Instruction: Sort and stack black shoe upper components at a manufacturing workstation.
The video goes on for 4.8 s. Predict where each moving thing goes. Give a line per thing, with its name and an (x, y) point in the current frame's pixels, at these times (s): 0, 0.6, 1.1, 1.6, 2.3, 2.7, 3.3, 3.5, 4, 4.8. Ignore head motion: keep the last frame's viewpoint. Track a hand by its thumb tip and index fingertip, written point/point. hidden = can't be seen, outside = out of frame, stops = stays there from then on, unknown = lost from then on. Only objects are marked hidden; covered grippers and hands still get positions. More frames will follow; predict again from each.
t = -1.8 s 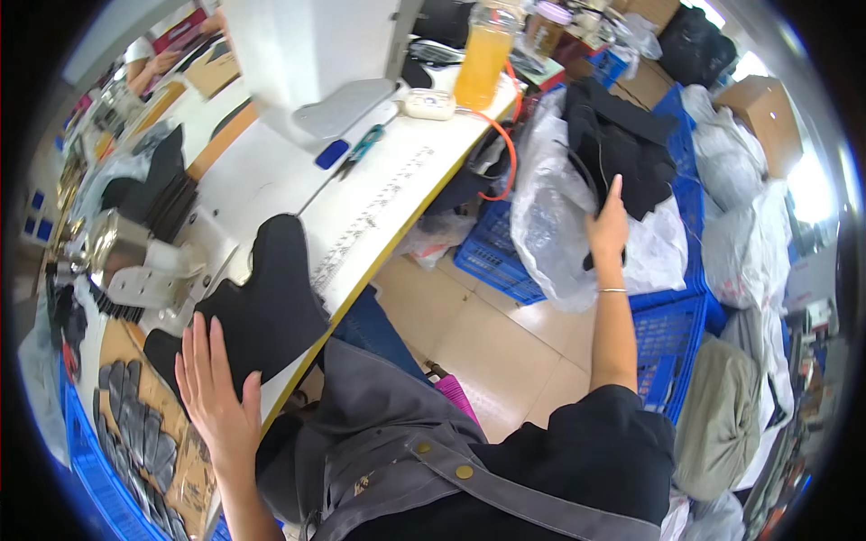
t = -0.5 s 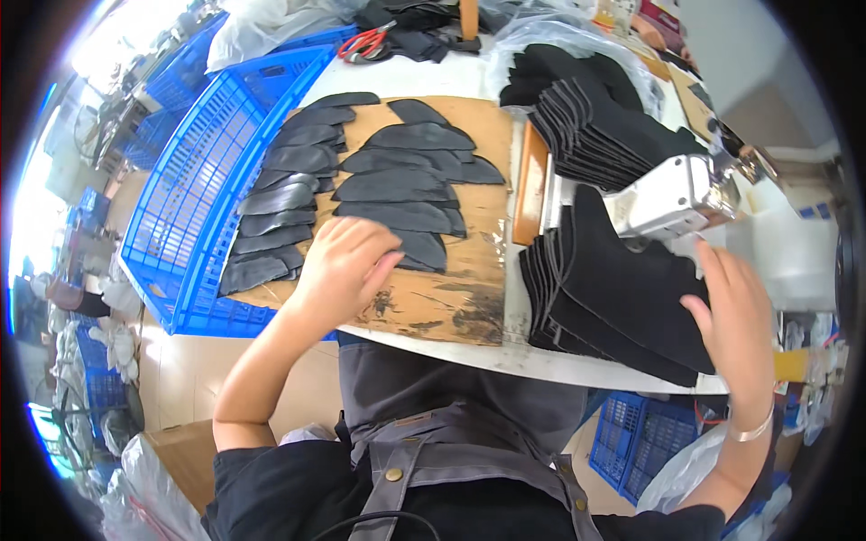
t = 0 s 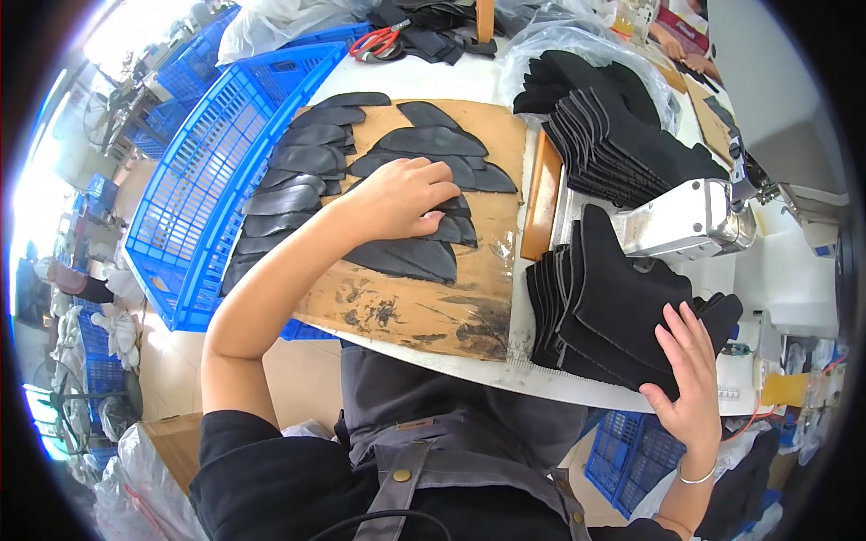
small curved black patch: hidden hidden (376, 192) (353, 156) (498, 251) (667, 334) (669, 335) (667, 336) (661, 335) (650, 331)
left hand: (435, 214)/(452, 192) (432, 205)/(445, 185) (444, 211)/(441, 201) (321, 127)/(330, 129) (465, 214)/(417, 125) (638, 329)/(623, 312) (632, 340)/(614, 307) (629, 341)/(614, 310) (626, 339)/(614, 307) (605, 343)/(594, 314)
right hand: (638, 389)/(659, 330) (563, 297)/(557, 269) (500, 238)/(481, 219) (491, 235)/(471, 212) (508, 321)/(494, 260) (673, 360)/(677, 325) (656, 360)/(673, 338) (654, 360)/(672, 336) (647, 363)/(672, 336) (651, 360)/(680, 339)

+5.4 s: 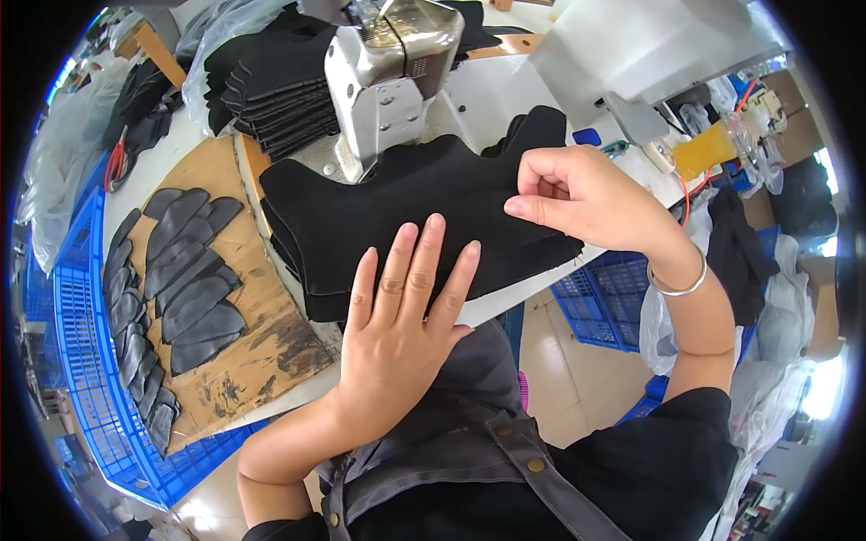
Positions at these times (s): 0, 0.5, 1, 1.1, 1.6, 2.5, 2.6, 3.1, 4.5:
small curved black patch: (474, 223) (472, 221) (446, 233) (446, 233) (282, 270) hidden hidden hidden hidden
large black shoe upper panel: (426, 200) (426, 200) (426, 200) (426, 200) (250, 247) (294, 55) stops
small curved black patch: hidden hidden hidden hidden hidden hidden (222, 278) (220, 282) (61, 361)
left hand: (455, 336)/(473, 247) (449, 326)/(478, 250) (479, 334)/(429, 234) (457, 332)/(389, 243) (162, 310)/(148, 235) (217, 224)/(212, 207) (227, 290)/(217, 265) (219, 286)/(216, 276) (59, 375)/(61, 371)
right hand: (509, 210)/(540, 206) (509, 212)/(540, 210) (489, 276)/(466, 195) (514, 254)/(496, 184) (512, 253)/(471, 205) (497, 288)/(455, 235) (496, 282)/(458, 233) (275, 371)/(244, 333) (263, 338)/(251, 325)

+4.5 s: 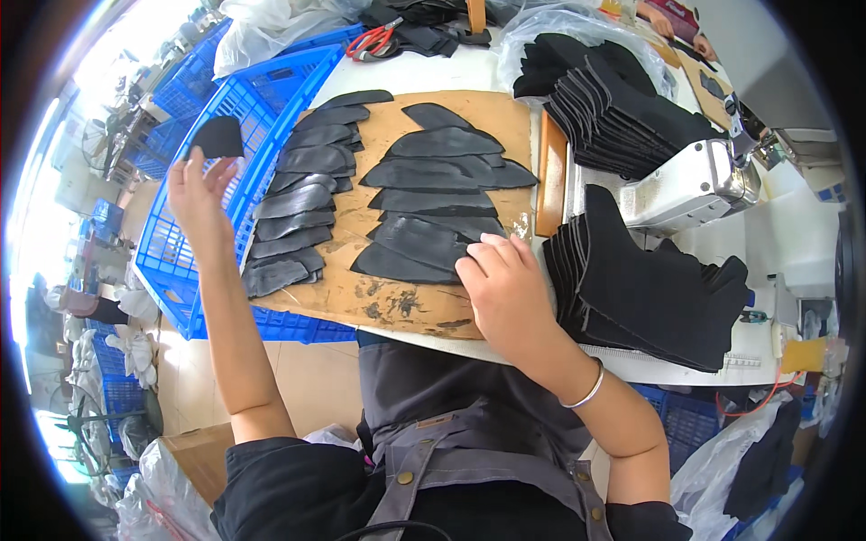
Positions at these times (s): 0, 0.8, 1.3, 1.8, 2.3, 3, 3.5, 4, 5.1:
small curved black patch: (216, 138) (569, 298) (670, 314) (656, 318) (656, 319) (650, 311) (648, 315) (649, 316) (665, 319)
left hand: (204, 147)/(206, 146) (526, 276)/(502, 239) (640, 312)/(605, 288) (637, 332)/(605, 287) (635, 331)/(605, 288) (623, 307)/(595, 285) (619, 305)/(593, 284) (606, 308)/(582, 284) (603, 374)/(665, 335)
right hand: (468, 282)/(466, 263) (589, 369)/(605, 347) (678, 341)/(686, 319) (661, 350)/(683, 324) (661, 346)/(686, 324) (659, 348)/(687, 321) (657, 345)/(686, 316) (659, 345)/(688, 318) (686, 336)/(701, 346)

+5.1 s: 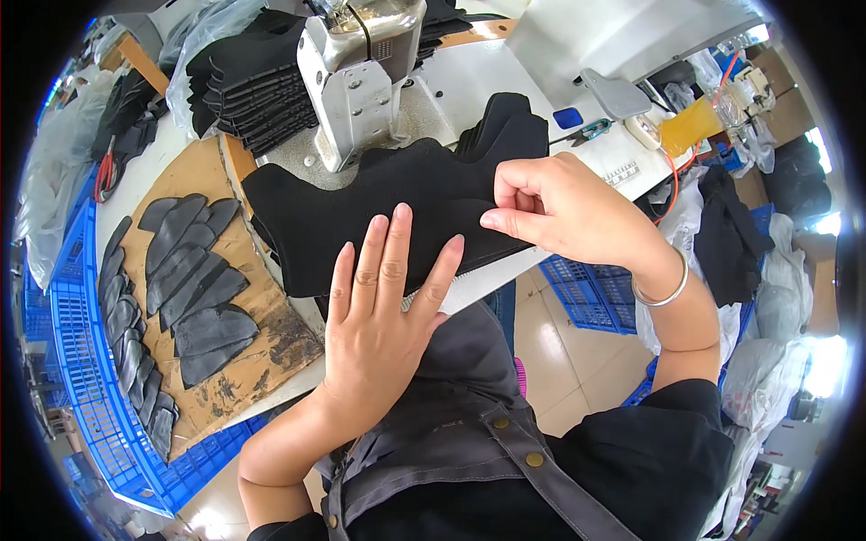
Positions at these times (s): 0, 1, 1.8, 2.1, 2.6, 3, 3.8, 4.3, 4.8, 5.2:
small curved black patch: (447, 223) (248, 264) hidden hidden hidden hidden hidden hidden hidden hidden
large black shoe upper panel: (399, 196) (229, 237) (335, 26) (264, 50) stops
small curved black patch: hidden hidden hidden hidden hidden hidden (191, 223) (197, 217) (77, 266) (84, 353)
left hand: (431, 319)/(455, 242) (125, 320)/(108, 243) (309, 65)/(320, 27) (201, 253)/(197, 241) (199, 268)/(209, 238) (198, 265)/(205, 246) (215, 205)/(219, 189) (187, 236)/(185, 225) (76, 270)/(75, 268) (65, 383)/(61, 364)
right hand: (486, 223)/(518, 216) (487, 262)/(497, 207) (478, 224)/(454, 211) (461, 286)/(437, 277) (262, 337)/(235, 297) (245, 324)/(226, 270) (250, 327)/(229, 278) (249, 328)/(226, 278) (245, 319)/(220, 273) (188, 356)/(158, 268)

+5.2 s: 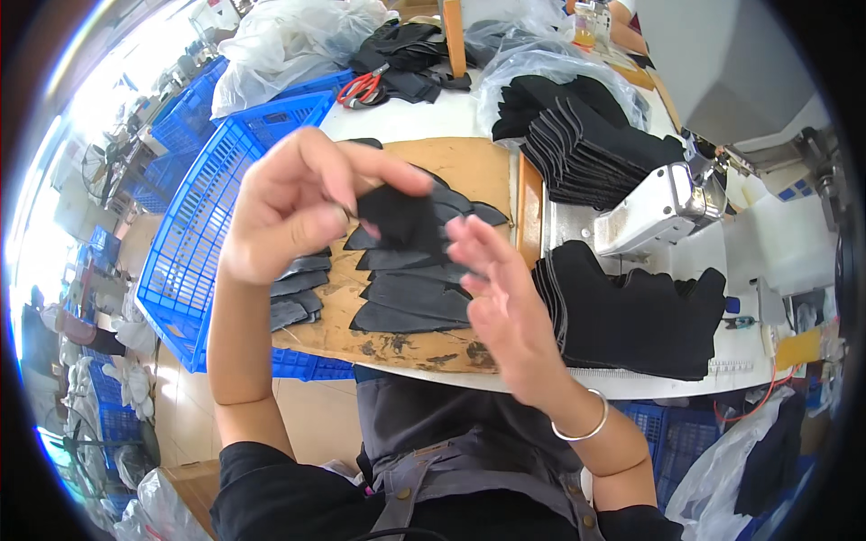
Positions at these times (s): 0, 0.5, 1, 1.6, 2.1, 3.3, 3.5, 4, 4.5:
small curved black patch: (403, 220) (597, 315) (660, 329) (654, 336) stops
left hand: (339, 214)/(340, 194) (504, 299)/(525, 295) (635, 353)/(611, 326) (625, 357)/(602, 327) (623, 358)/(605, 325) (603, 399)/(645, 345) (592, 394)/(638, 344) (596, 381)/(640, 358) (593, 378)/(639, 359)
right hand: (460, 303)/(477, 222) (632, 335)/(638, 329) (671, 347)/(680, 350) (654, 362)/(681, 356) (653, 361)/(681, 352) (649, 362)/(681, 345) (671, 343)/(696, 352) (689, 345)/(702, 358) (683, 349)/(697, 356)

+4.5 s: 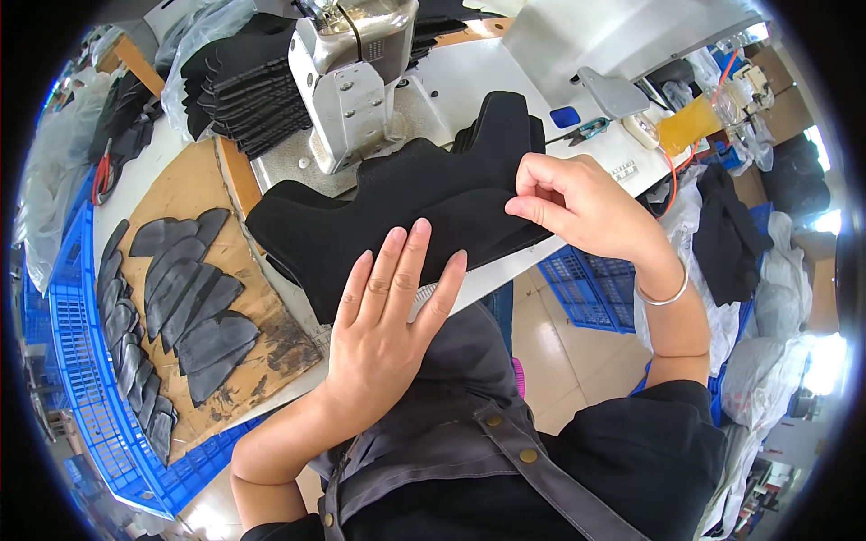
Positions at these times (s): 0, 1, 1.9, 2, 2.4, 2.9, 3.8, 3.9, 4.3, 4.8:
large black shoe upper panel: (402, 200) (402, 200) (310, 31) (259, 52) stops
small curved black patch: hidden hidden hidden hidden (181, 267) (202, 257) (117, 321) (90, 335) (134, 346) (296, 342)
left hand: (416, 306)/(451, 257) (423, 294)/(421, 212) (301, 47)/(320, 17) (283, 55)/(295, 22) (168, 223)/(170, 211) (203, 271)/(198, 253) (86, 342)/(81, 343) (65, 363)/(61, 364) (86, 364)/(70, 360) (239, 448)/(201, 296)
right hand: (509, 208)/(538, 204) (512, 214)/(482, 178) (474, 254)/(433, 242) (460, 266)/(418, 254) (301, 278)/(263, 268) (245, 251)/(228, 255) (230, 253)/(228, 255) (223, 253)/(219, 250) (135, 277)/(133, 268) (363, 349)/(305, 236)

